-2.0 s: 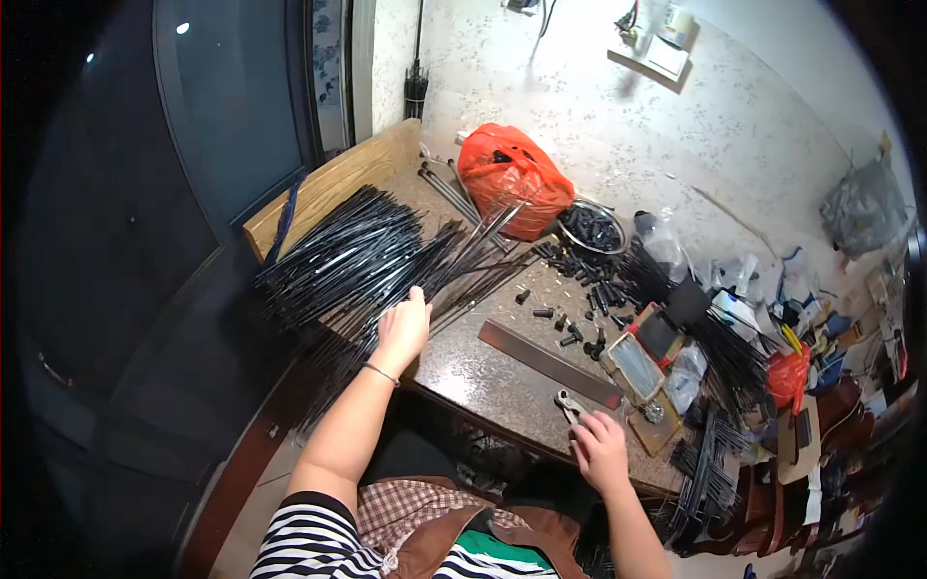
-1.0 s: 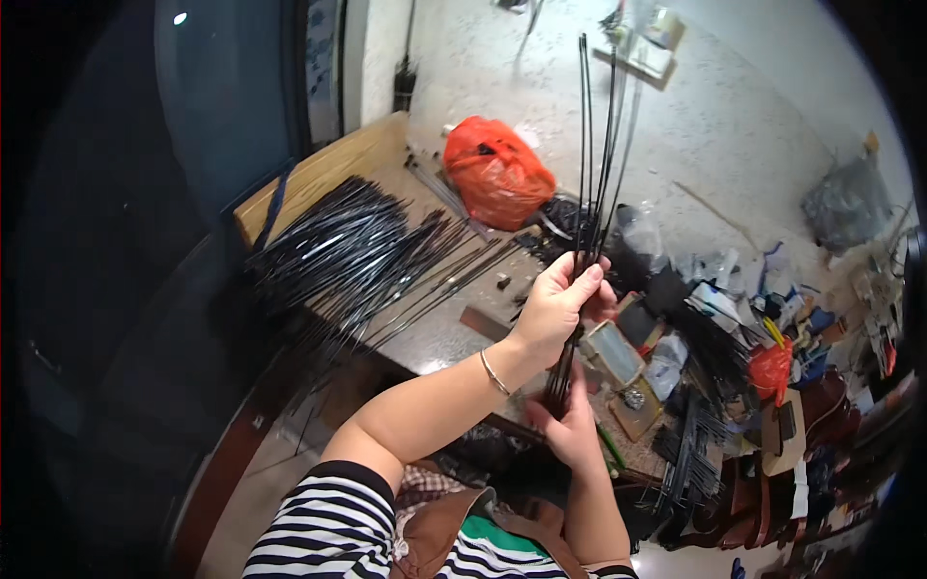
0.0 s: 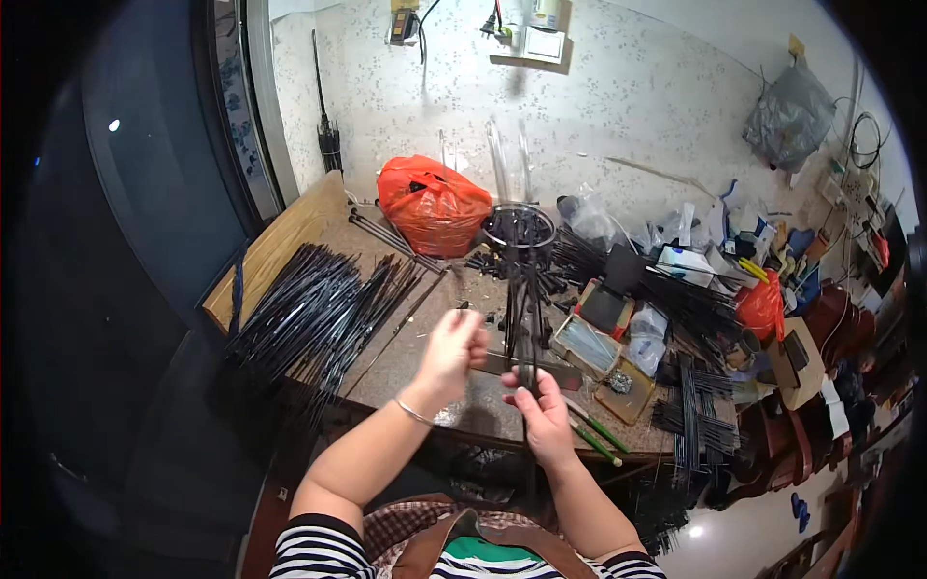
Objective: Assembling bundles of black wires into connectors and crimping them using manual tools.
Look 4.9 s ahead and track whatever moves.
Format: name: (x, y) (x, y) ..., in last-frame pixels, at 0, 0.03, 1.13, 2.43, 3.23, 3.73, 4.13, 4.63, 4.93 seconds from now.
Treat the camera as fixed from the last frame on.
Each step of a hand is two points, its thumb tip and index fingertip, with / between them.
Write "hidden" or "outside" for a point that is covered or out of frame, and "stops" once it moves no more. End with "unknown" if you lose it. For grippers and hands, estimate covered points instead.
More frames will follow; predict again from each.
bundle of black metal ribs: (524, 326) (519, 325) (513, 424) (507, 449) (496, 408) (495, 412) (496, 399) (498, 396) (496, 417)
left hand: (486, 324)/(490, 334) (500, 326)/(505, 336) (526, 465)/(532, 441) (513, 500)/(542, 487) (509, 492)/(535, 469) (517, 487)/(538, 460) (530, 478)/(550, 460) (534, 454)/(551, 439) (506, 480)/(530, 456)
right hand: (531, 402)/(530, 380) (525, 406)/(531, 379) (600, 337)/(552, 344) (555, 398)/(558, 389) (515, 486)/(499, 464) (504, 476)/(483, 444) (598, 379)/(601, 374) (591, 378)/(592, 371) (512, 444)/(504, 429)

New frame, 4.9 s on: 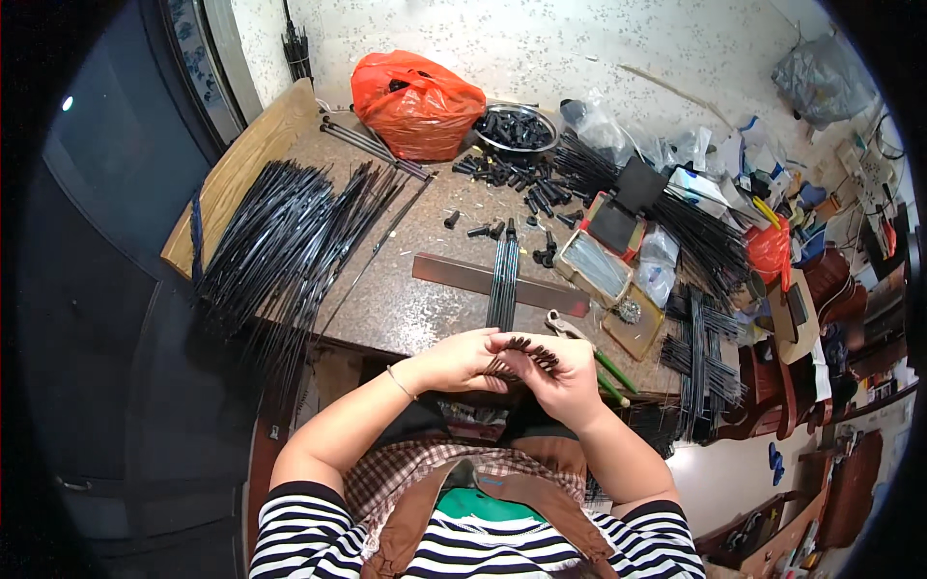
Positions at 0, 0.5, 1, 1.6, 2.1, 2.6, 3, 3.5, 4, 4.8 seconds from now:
bundle of black metal ribs: (501, 340) (503, 345) (505, 357) (499, 353) (515, 342) (548, 361) (533, 356) (513, 337) (509, 318) (513, 359)
single black metal rib: hidden (421, 295) (470, 362) (594, 516) (213, 176) (237, 177) (232, 163) (240, 165) stops
single black metal rib: (378, 249) (378, 249) (378, 249) (378, 249) (378, 249) (378, 249) (378, 249) (388, 241) (441, 157) hidden
left hand: (512, 407)/(536, 380) (444, 333)/(433, 329) (394, 434)/(395, 417) (495, 508)/(518, 491) (224, 191)/(223, 189) (246, 192)/(244, 196) (280, 189)/(275, 177) (417, 246)/(407, 242) (453, 150)/(448, 144) (512, 424)/(531, 412)
right hand: (522, 374)/(512, 357) (527, 351)/(524, 339) (560, 443)/(604, 386) (719, 511)/(697, 505) (698, 406)/(696, 373) (689, 429)/(694, 407) (662, 400)/(662, 382) (574, 396)/(574, 363) (503, 362)/(499, 349) (557, 300)/(536, 314)

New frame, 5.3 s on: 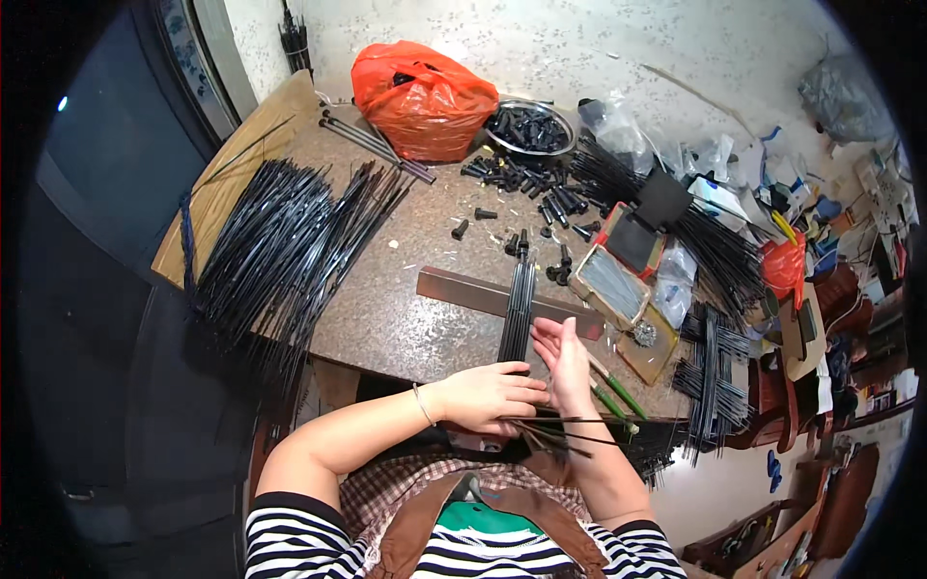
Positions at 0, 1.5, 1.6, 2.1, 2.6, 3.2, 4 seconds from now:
bundle of black metal ribs: (513, 359) (509, 342) (506, 344) (511, 336) stops
thin silver wire: hidden hidden hidden (608, 277) (567, 348) (563, 356) (530, 368)
left hand: (514, 440)/(540, 427) (527, 417)/(543, 394) (530, 419)/(553, 389) (553, 439)/(576, 417) (555, 379)/(569, 367) (564, 386)/(574, 369) (535, 412)/(544, 358)
right hand: (588, 329)/(551, 332) (531, 395)/(519, 375) (527, 414)/(516, 386) (619, 297)/(622, 290) (599, 367)/(595, 347) (601, 401)/(600, 374) (574, 411)/(558, 390)

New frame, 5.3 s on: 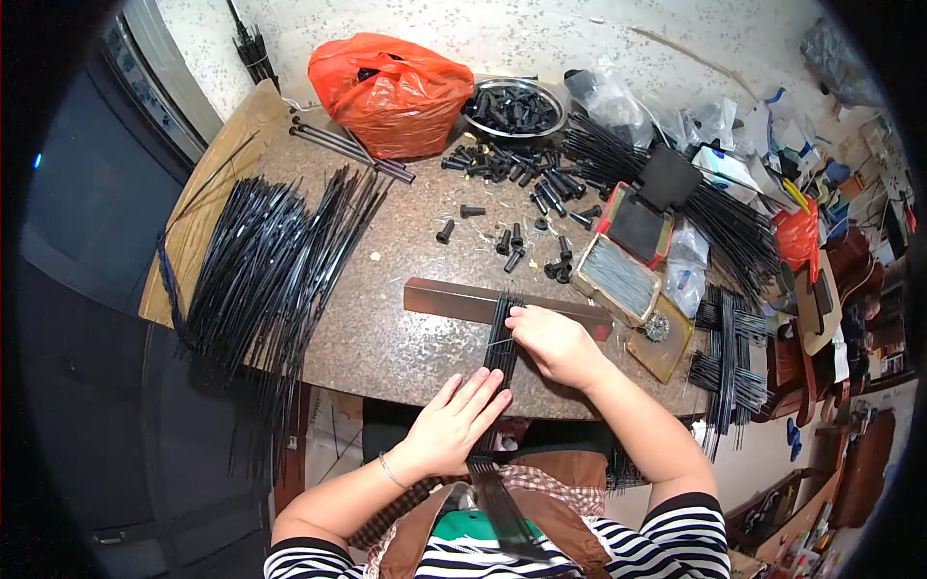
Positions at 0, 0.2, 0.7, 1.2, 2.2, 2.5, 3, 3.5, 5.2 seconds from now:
thin silver wire: (529, 546) (567, 554) (560, 524) (562, 523) (565, 522) (544, 522) (510, 521) hidden hidden
left hand: (503, 473)/(514, 407) (504, 469)/(515, 402) (506, 458)/(518, 391) (503, 441)/(520, 374) (508, 457)/(524, 391) (506, 452)/(526, 390) (509, 448)/(526, 391) (510, 446)/(520, 389) unknown
right hand: (535, 356)/(527, 346) (536, 352)/(529, 343) (533, 345)/(528, 337) (523, 323)/(520, 318) (529, 303)/(531, 286) (533, 293)/(546, 266) (527, 312)/(539, 271) (542, 349)/(520, 335) (592, 311)/(582, 296)

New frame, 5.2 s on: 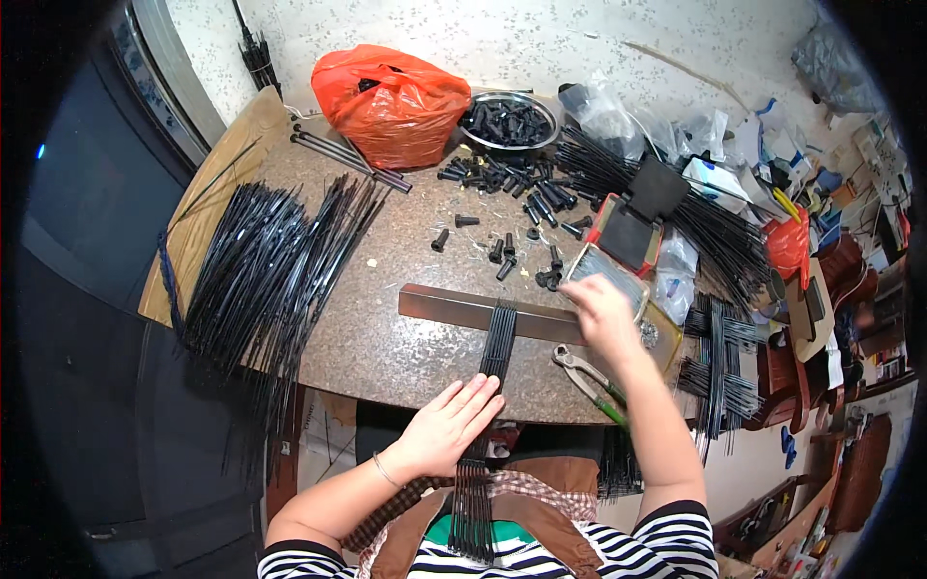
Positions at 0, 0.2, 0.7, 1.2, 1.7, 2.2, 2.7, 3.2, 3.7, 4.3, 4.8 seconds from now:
thin silver wire: (562, 287) (522, 309) (521, 309) (503, 307) (524, 308) (497, 300) stops
thin silver wire: hidden hidden hidden hidden hidden hidden (611, 277) (530, 313) (528, 315) (529, 314) (521, 310)
right hand: (586, 318)/(576, 303) (563, 338)/(555, 328) (567, 340)/(560, 330) (565, 335)/(548, 323) (582, 329)/(563, 317) (548, 326)/(540, 316) (624, 299)/(627, 297) (568, 337)/(560, 329) (566, 337)/(561, 329) (571, 334)/(565, 327) (562, 328)/(553, 318)

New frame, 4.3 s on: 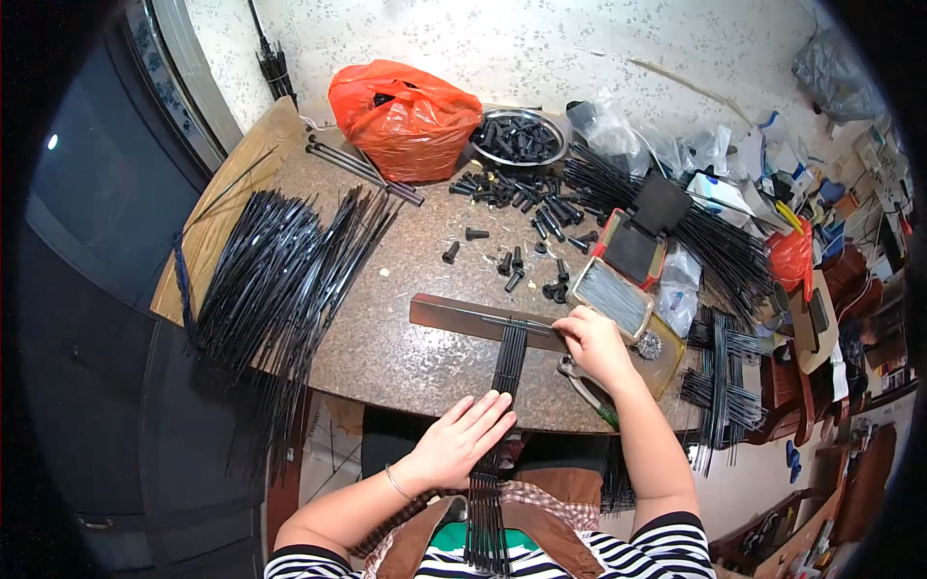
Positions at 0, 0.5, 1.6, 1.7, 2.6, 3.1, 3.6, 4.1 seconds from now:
bundle of black metal ribs: (492, 431) (492, 430) (497, 422) (499, 421) (629, 445) (611, 330) (515, 425) (520, 454)
left hand: (496, 486)/(519, 428) (493, 484)/(518, 428) (494, 473)/(523, 419) (504, 476)/(524, 416) (553, 437)/(560, 416) (549, 408)/(589, 405) (544, 411)/(556, 406) (517, 221)/(492, 198)
right hand: (576, 348)/(569, 341) (567, 343)/(558, 332) (569, 336)/(560, 329) (553, 330)/(550, 323) (765, 501)/(742, 489) (705, 310)/(677, 295) (534, 406)/(516, 394) (544, 427)/(533, 419)

